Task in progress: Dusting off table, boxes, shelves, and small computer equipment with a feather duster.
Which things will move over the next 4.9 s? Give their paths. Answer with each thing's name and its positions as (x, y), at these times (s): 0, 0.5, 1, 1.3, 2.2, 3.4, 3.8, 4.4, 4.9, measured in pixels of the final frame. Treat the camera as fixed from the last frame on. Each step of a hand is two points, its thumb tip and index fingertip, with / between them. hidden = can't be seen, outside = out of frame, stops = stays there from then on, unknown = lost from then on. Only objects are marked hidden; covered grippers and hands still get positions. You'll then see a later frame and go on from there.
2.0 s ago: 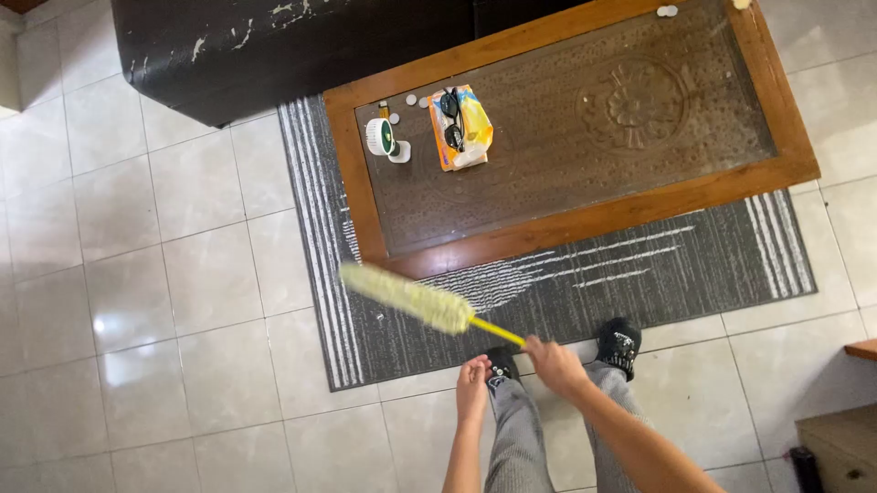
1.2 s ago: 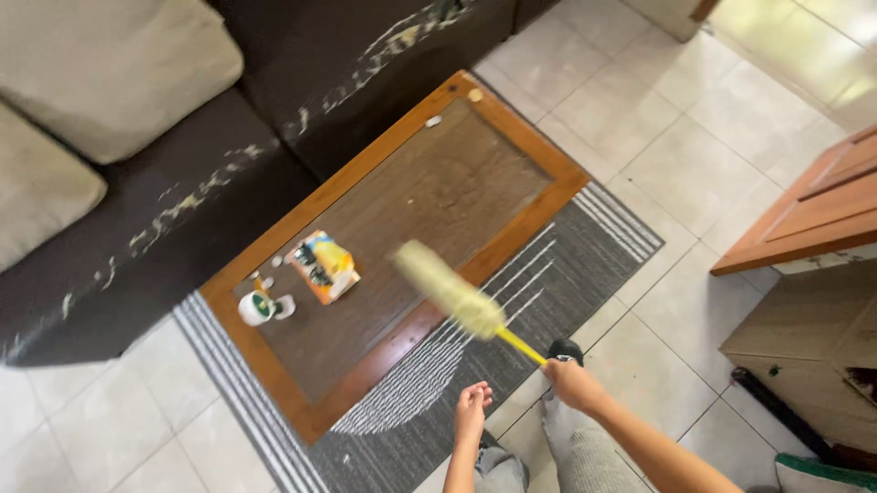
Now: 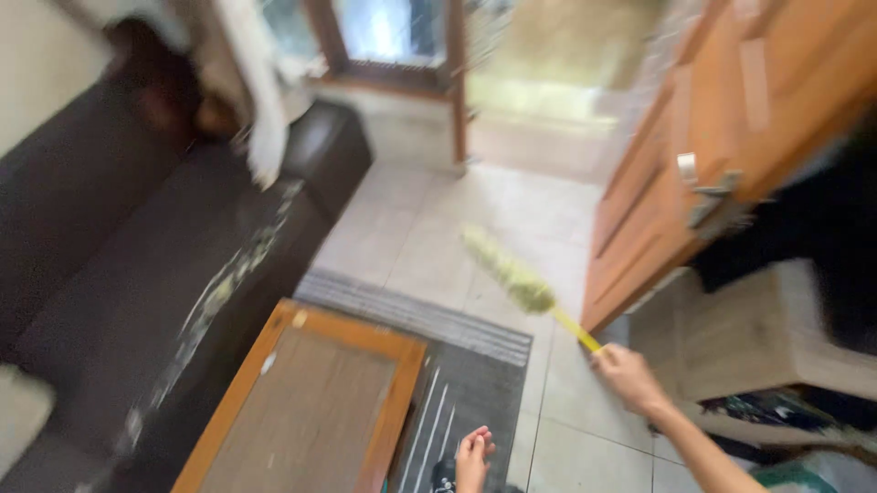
yellow feather duster: (529, 290) (591, 289) (674, 172) (760, 96) (748, 114) (719, 351) (717, 352) (679, 349) outside
left hand: (480, 430)/(486, 423) (480, 346)/(489, 343) (511, 316)/(521, 316) (551, 302)/(562, 305) (662, 235)/(661, 221) (637, 347)/(641, 342) (659, 331)/(670, 324) (746, 280)/(773, 274) outside
right hand: (597, 356)/(597, 365) (637, 357)/(637, 358) (688, 323)/(694, 329) (754, 305)/(766, 303) (842, 316)/(840, 300) outside/(765, 491) (748, 485)/outside (687, 474)/(677, 470) outside

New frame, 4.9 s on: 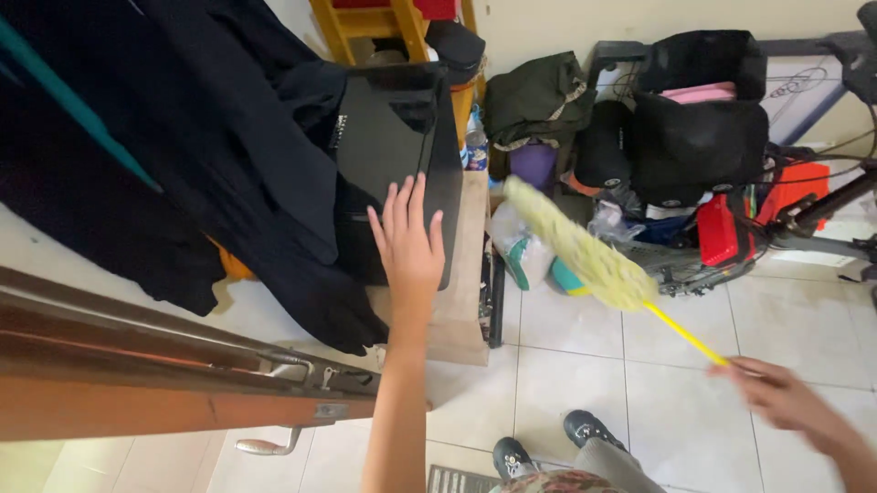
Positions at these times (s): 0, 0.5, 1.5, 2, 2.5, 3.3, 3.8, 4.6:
yellow feather duster: (608, 274) (477, 257) (478, 274) (471, 236) (470, 216) (486, 217) (523, 162) (488, 185)
left hand: (437, 212)/(420, 177) (423, 203)/(416, 175) (427, 205)/(422, 176) (431, 201)/(417, 173) (433, 203)/(420, 176) (433, 196)/(421, 180) (413, 185)/(386, 171) (416, 170)/(369, 150)
right hand: (727, 379)/(711, 374) (484, 355)/(483, 363) (492, 380)/(489, 388) (483, 379)/(482, 367) (486, 371)/(480, 355) (539, 356)/(533, 345) (651, 234)/(638, 221) (644, 239)/(617, 222)

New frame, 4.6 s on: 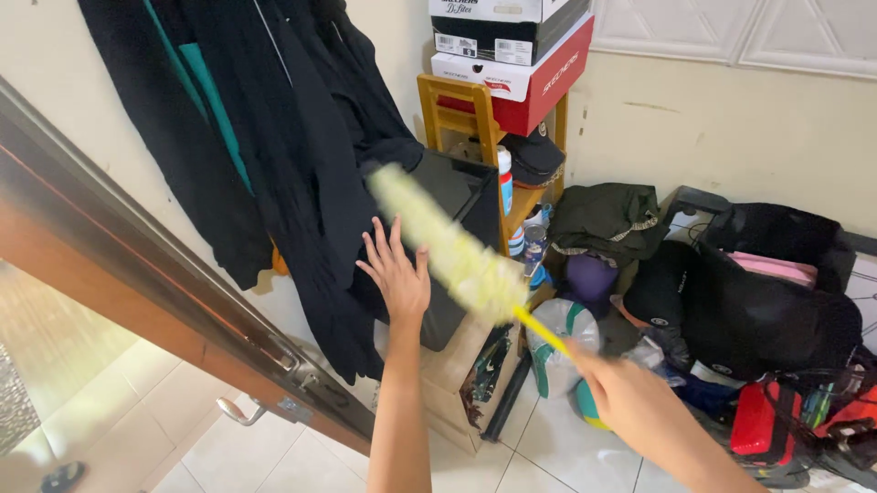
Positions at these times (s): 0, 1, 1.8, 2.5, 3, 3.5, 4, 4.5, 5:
yellow feather duster: (477, 277) (468, 236) (536, 90) (525, 28) outside (526, 9) (534, 33) (492, 71) (502, 66)
left hand: (425, 244)/(395, 217) (421, 243)/(398, 213) (420, 176)/(401, 153) (449, 54)/(428, 39) (431, 36)/(409, 26) (454, 58)/(453, 60) (451, 81)/(451, 81) (442, 121)/(438, 116) (454, 119)/(439, 97)
right hand: (595, 377)/(580, 352) (573, 283)/(560, 259) (646, 139)/(631, 118) unknown

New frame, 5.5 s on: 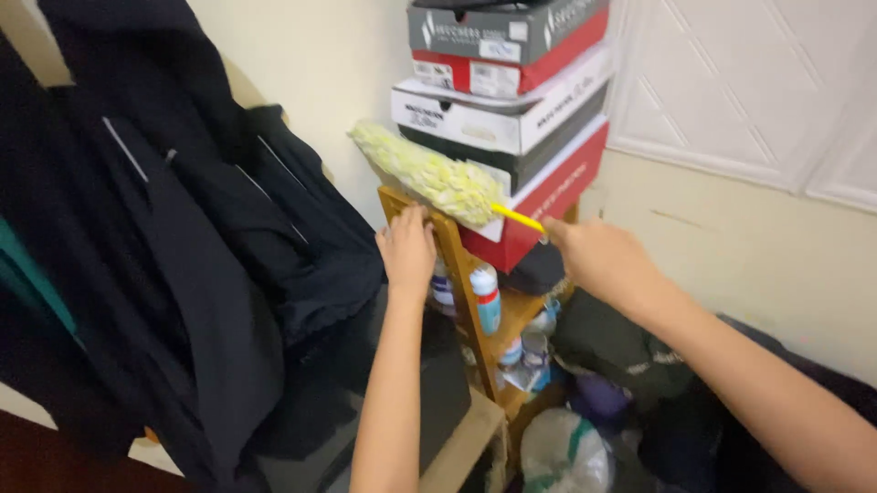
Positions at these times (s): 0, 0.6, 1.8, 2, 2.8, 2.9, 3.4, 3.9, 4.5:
yellow feather duster: (452, 188) (449, 193) (458, 247) (486, 332) (502, 355) (493, 331) (499, 345) (529, 406) (529, 398)
left hand: (428, 227)/(421, 208) (418, 240)/(417, 210) (419, 313)/(402, 291) (420, 315)/(406, 293) (418, 316)/(406, 297) (417, 316)/(405, 297) (418, 319)/(406, 301) (446, 337)/(414, 308) (450, 337)/(416, 308)
right hand: (572, 249)/(555, 230) (578, 256)/(556, 232) (572, 350)/(557, 316) (564, 386)/(549, 359) (581, 401)/(577, 391) (576, 387)/(571, 378) (578, 394)/(571, 385) (606, 463)/(596, 450) (604, 448)/(594, 439)

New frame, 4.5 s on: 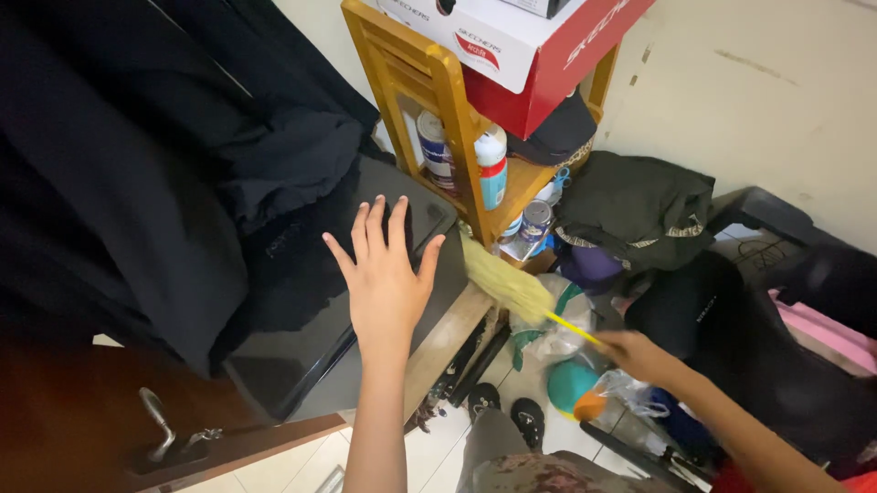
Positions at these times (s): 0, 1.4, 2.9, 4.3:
yellow feather duster: (522, 294) (509, 321) (433, 380) (490, 404)
left hand: (438, 236)/(396, 199) (340, 344)/(321, 303) (339, 355)/(311, 308) (329, 346)/(314, 304)
right hand: (593, 345)/(584, 335) (554, 414)/(555, 400) (385, 484)/(384, 484) outside

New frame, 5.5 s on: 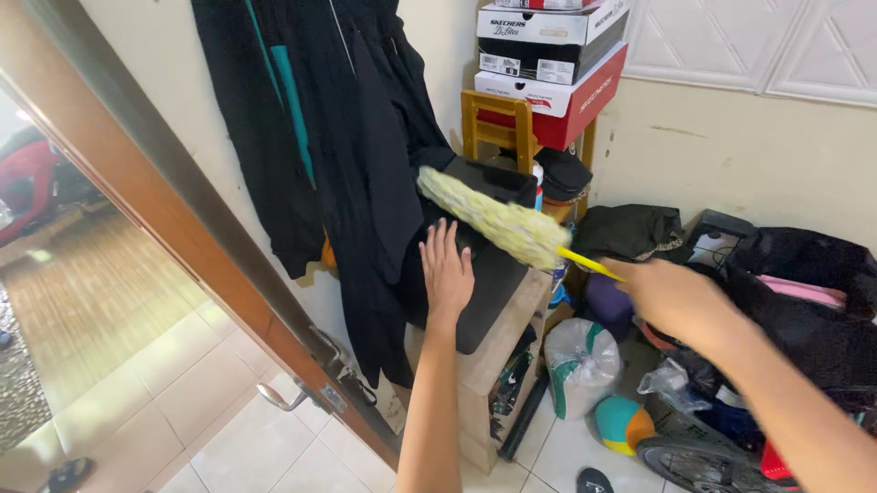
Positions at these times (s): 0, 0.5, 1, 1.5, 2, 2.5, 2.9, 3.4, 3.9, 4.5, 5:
yellow feather duster: (518, 231) (485, 235) (551, 225) (573, 253) (544, 285) (493, 313) (474, 352) (517, 380) (477, 363) (453, 358) (454, 365)
left hand: (466, 248)/(452, 222) (445, 266)/(418, 247) (444, 272)/(415, 250) (440, 276)/(407, 269) (439, 290)/(411, 287) (452, 376)/(436, 366) (475, 399)/(458, 395) (503, 402)/(482, 395) (500, 388)/(486, 380) (505, 400)/(491, 389) (499, 389)/(506, 390)
right hand: (636, 288)/(605, 259) (600, 284)/(575, 264) (672, 266)/(647, 244) (713, 274)/(681, 254) (678, 320)/(647, 298) (618, 360)/(597, 339) (556, 381)/(554, 381) (603, 419)/(594, 408) (549, 412)/(548, 411) (543, 418)/(540, 414) (540, 424)/(539, 423)

